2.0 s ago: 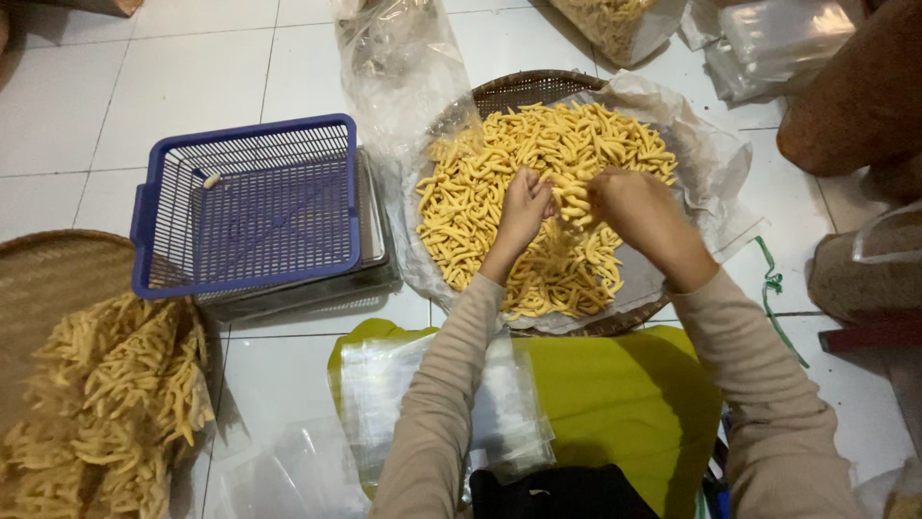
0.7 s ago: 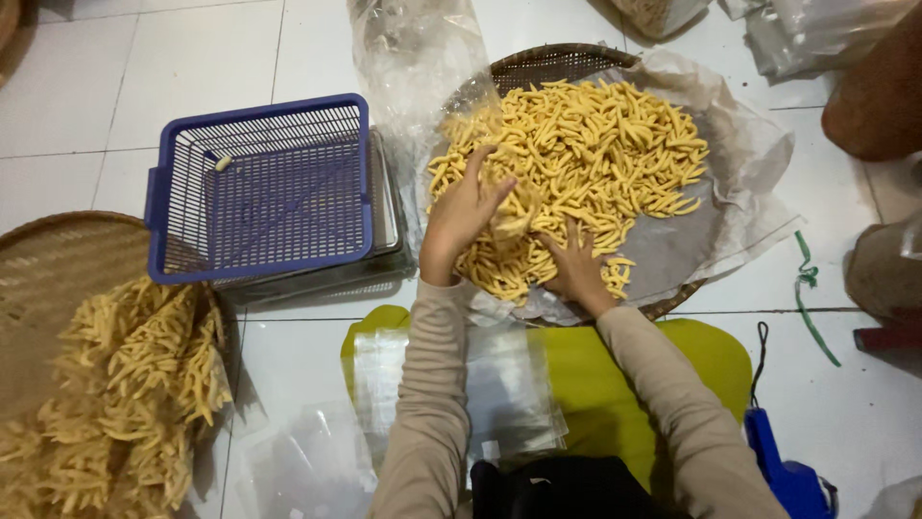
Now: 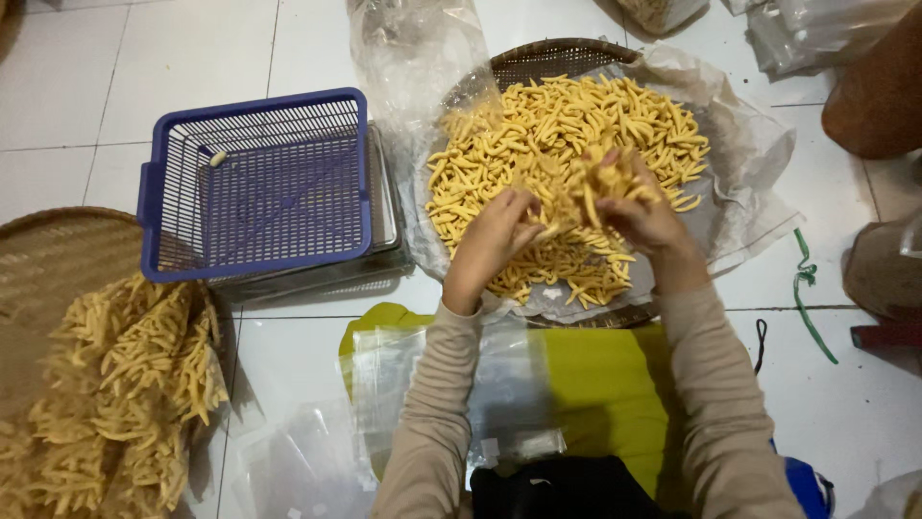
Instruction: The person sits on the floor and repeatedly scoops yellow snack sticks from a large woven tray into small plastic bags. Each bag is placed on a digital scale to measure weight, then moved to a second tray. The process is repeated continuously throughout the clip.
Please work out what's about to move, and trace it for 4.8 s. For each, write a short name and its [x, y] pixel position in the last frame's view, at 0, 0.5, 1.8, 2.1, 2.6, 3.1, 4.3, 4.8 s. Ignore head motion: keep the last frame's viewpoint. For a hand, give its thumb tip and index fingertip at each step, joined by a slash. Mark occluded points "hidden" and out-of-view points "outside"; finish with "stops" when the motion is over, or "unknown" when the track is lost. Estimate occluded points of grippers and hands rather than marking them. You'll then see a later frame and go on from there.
clear plastic bag of snack sticks: [555, 219] [562, 209] [465, 193] [263, 123] [328, 229] [319, 236] stops
left hand: [543, 230]/[532, 205] [544, 226]/[543, 212] [412, 181]/[404, 168] [211, 156]/[199, 144] [344, 263]/[344, 255] [410, 294]/[408, 284] [364, 297]/[352, 289] [368, 292]/[357, 285]
right hand: [597, 201]/[602, 171] [585, 208]/[590, 157] [590, 261]/[590, 259] [588, 264]/[585, 262] [586, 267]/[584, 262] [592, 268]/[588, 259] [435, 225]/[427, 203] [549, 270]/[547, 258]

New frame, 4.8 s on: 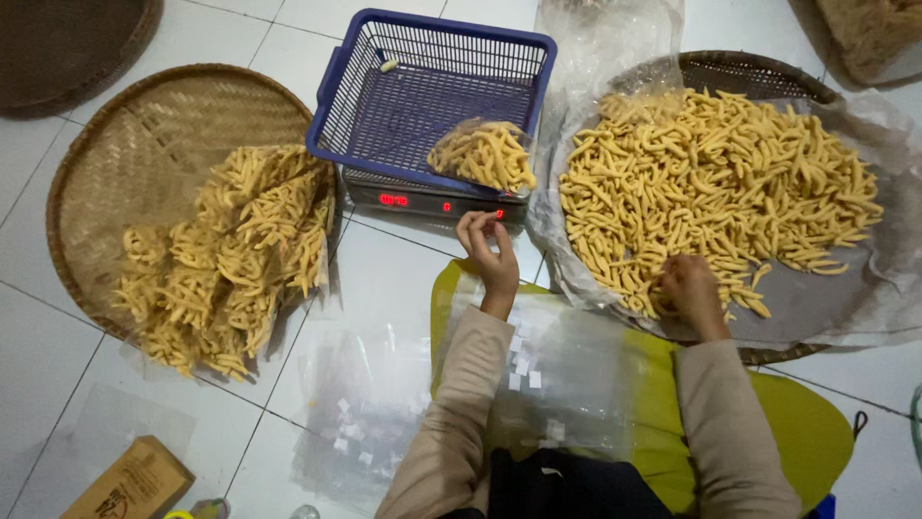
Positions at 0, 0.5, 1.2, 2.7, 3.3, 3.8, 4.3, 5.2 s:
clear plastic bag of snack sticks: [483, 156] [483, 156] [483, 156] [483, 156] [463, 155] [347, 79] [75, 97] [266, 152]
round woven bamboo tray: [192, 209] [192, 209] [192, 209] [192, 209] [192, 209] [192, 209] [192, 209] [188, 168]
left hand: [499, 225]/[493, 214] [593, 255]/[574, 232] [567, 250]/[557, 238] [489, 258]/[492, 258] [487, 213]/[500, 182] [251, 53]/[247, 62] outside [332, 197]/[332, 190]
right hand: [663, 273]/[667, 261] [708, 270]/[712, 260] [522, 179]/[518, 152] [573, 219]/[574, 207] [687, 286]/[703, 273] [697, 291]/[710, 287] [700, 294]/[708, 292] [683, 289]/[691, 287]

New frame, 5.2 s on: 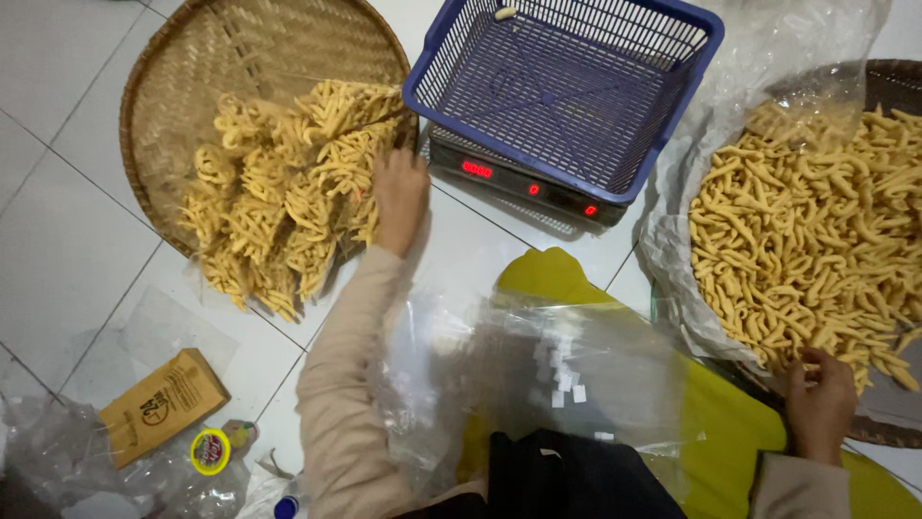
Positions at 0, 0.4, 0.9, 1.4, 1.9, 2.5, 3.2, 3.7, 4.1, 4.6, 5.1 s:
round woven bamboo tray: [269, 130] [269, 132] [274, 139] [286, 137] [291, 138] [287, 164] [304, 192] stops
clear plastic bag for snack sticks: hidden hidden hidden hidden hidden hidden hidden [596, 399] [601, 404] [632, 432] [659, 434]
left hand: [413, 175]/[415, 165] [403, 162]/[395, 158] [371, 218]/[368, 201] [301, 277]/[289, 268] [383, 241]/[373, 237] [294, 306]/[287, 289] [468, 339]/[474, 326] [596, 398]/[598, 361] [640, 417]/[647, 365] [702, 408]/[726, 391] [734, 389]/[768, 368]
right hand: [796, 361]/[806, 360] [802, 372]/[809, 370] [804, 374]/[809, 370] [804, 379]/[812, 380] [804, 384]/[812, 382] [812, 390]/[819, 384] [800, 391]/[805, 380] [698, 395]/[704, 375] [709, 418]/[716, 394] [756, 427]/[761, 417] [758, 406]/[765, 389]

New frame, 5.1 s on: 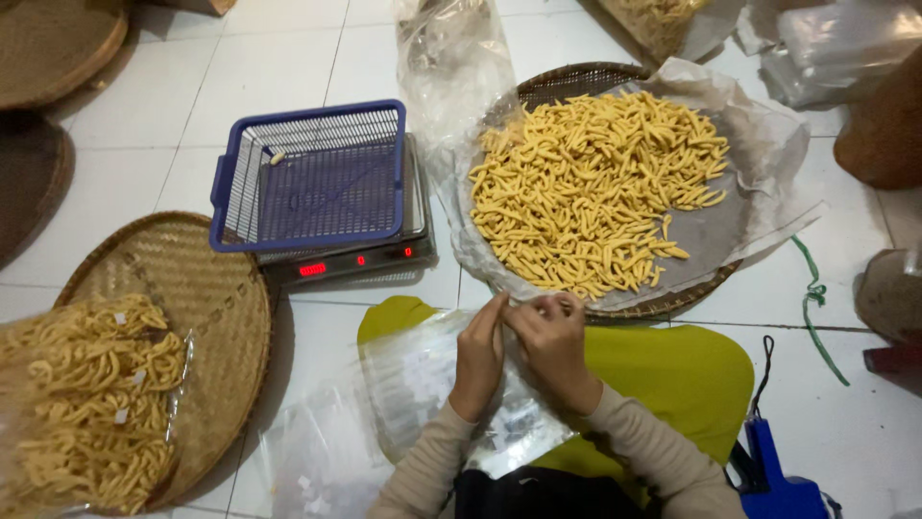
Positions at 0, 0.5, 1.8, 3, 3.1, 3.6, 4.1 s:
clear plastic bag for snack sticks: [468, 378] [553, 385] [611, 352] [644, 358] [645, 365] [652, 383] [659, 369]
left hand: [497, 317]/[504, 290] [570, 348]/[588, 343] [603, 343]/[611, 327] [659, 356]/[661, 355] [666, 359]/[669, 359] [676, 374]/[679, 377] [673, 385]/[681, 363]
right hand: [514, 318]/[508, 304] [588, 302]/[581, 254] [695, 282]/[662, 279] [766, 326]/[761, 287] [772, 336]/[762, 297] [793, 368]/[782, 328] [784, 365]/[771, 333]

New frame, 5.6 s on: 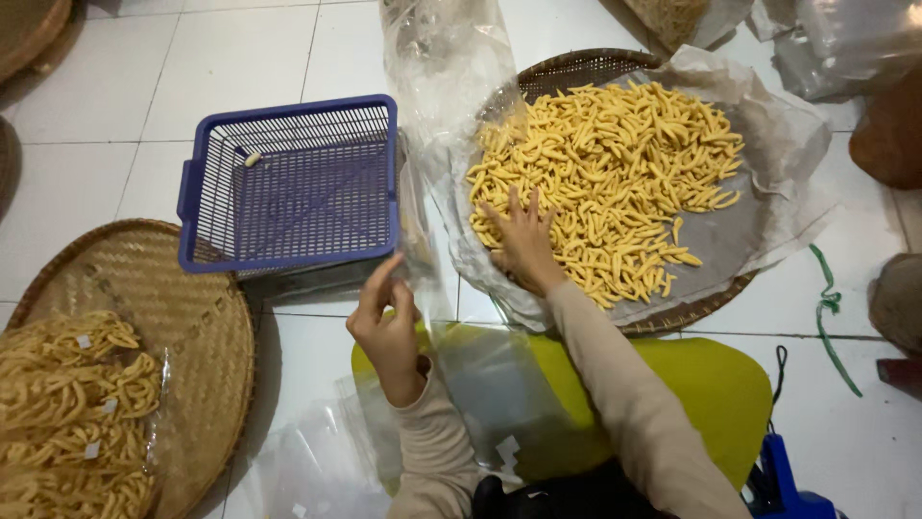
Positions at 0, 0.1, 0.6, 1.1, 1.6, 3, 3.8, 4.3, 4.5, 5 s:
clear plastic bag for snack sticks: [418, 245] [423, 249] [472, 253] [552, 242] [559, 236] [559, 239] [607, 229] [563, 227] [565, 228] [579, 238]
left hand: [400, 282]/[395, 255] [403, 284]/[405, 264] [439, 275]/[442, 248] [542, 237]/[547, 205] [620, 217]/[622, 199] [610, 242]/[617, 195] [590, 220]/[591, 174] [538, 217]/[541, 208] [540, 217]/[543, 211] [564, 217]/[568, 209]
right hand: [491, 255]/[486, 200] [493, 250]/[491, 193] [524, 291]/[503, 254] [576, 254]/[587, 222] [630, 230]/[652, 200] [639, 225]/[654, 184] [671, 219]/[681, 191] [586, 304]/[586, 254] [578, 313]/[569, 271] [608, 250]/[612, 218]

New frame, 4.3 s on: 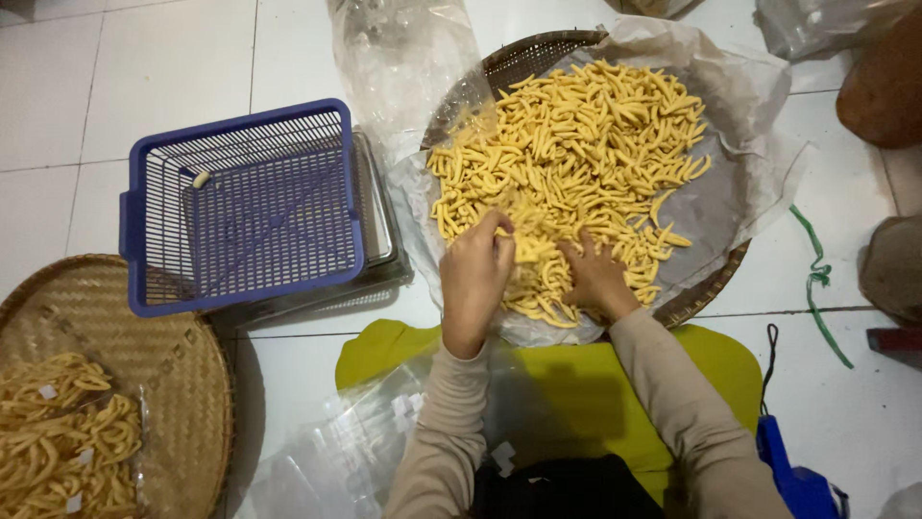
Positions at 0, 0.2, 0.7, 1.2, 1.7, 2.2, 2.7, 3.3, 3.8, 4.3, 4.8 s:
clear plastic bag for snack sticks: [530, 242] [531, 245] [547, 253] [563, 245] [560, 245] [539, 245] [548, 268] [565, 259] [570, 271] [541, 269] [570, 253]
left hand: [502, 232]/[505, 223] [503, 235]/[507, 227] [530, 230]/[535, 221] [546, 224]/[540, 176] [541, 219]/[538, 175] [512, 229]/[516, 213] [526, 241]/[529, 239] [551, 265]/[523, 212] [557, 284]/[537, 268] [534, 268]/[528, 256] [555, 268]/[548, 256]
right hand: [563, 302]/[561, 249] [554, 312]/[544, 268] [582, 248]/[586, 213] [582, 222]/[591, 159] [588, 248]/[565, 213] [557, 290]/[569, 233] [564, 278]/[568, 240] [584, 207]/[596, 159] [599, 239]/[598, 204] [531, 314]/[527, 272] [591, 262]/[594, 224]

